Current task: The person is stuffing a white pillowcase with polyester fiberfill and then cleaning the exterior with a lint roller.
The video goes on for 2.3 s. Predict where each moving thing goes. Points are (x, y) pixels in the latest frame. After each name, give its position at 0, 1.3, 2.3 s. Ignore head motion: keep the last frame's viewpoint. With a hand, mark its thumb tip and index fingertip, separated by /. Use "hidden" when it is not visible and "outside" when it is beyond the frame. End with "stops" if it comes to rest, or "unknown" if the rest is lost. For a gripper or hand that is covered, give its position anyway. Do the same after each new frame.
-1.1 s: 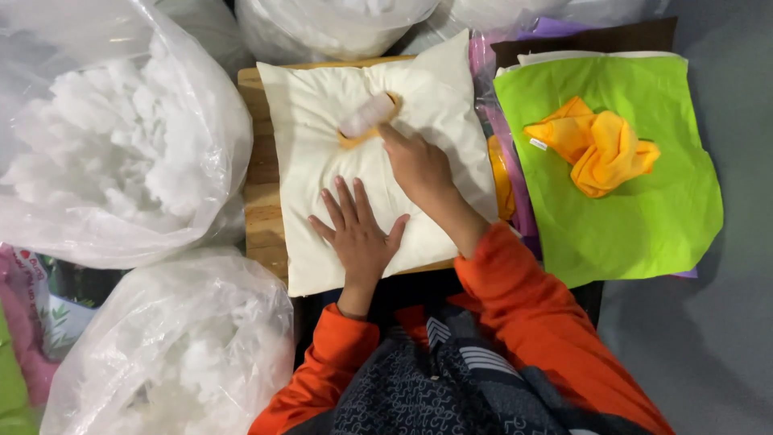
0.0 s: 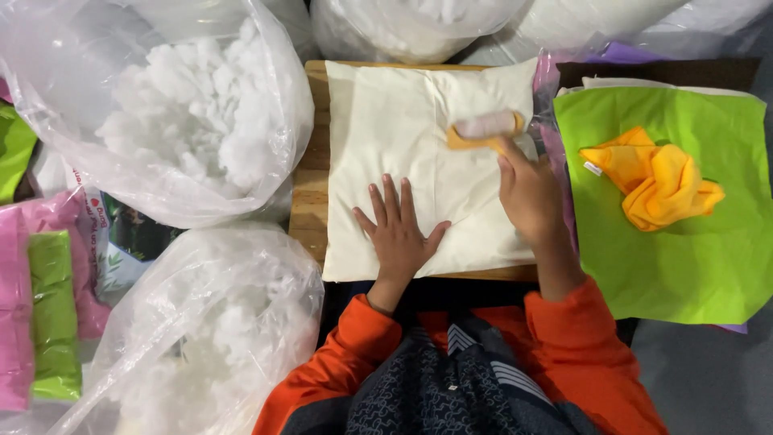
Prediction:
lint roller with yellow handle: (487, 130) (447, 178) (394, 140)
left hand: (448, 224)/(404, 180) (451, 223)/(399, 177) (441, 226)/(379, 193)
right hand: (500, 159)/(499, 132) (461, 214)/(459, 188) (407, 165)/(405, 148)

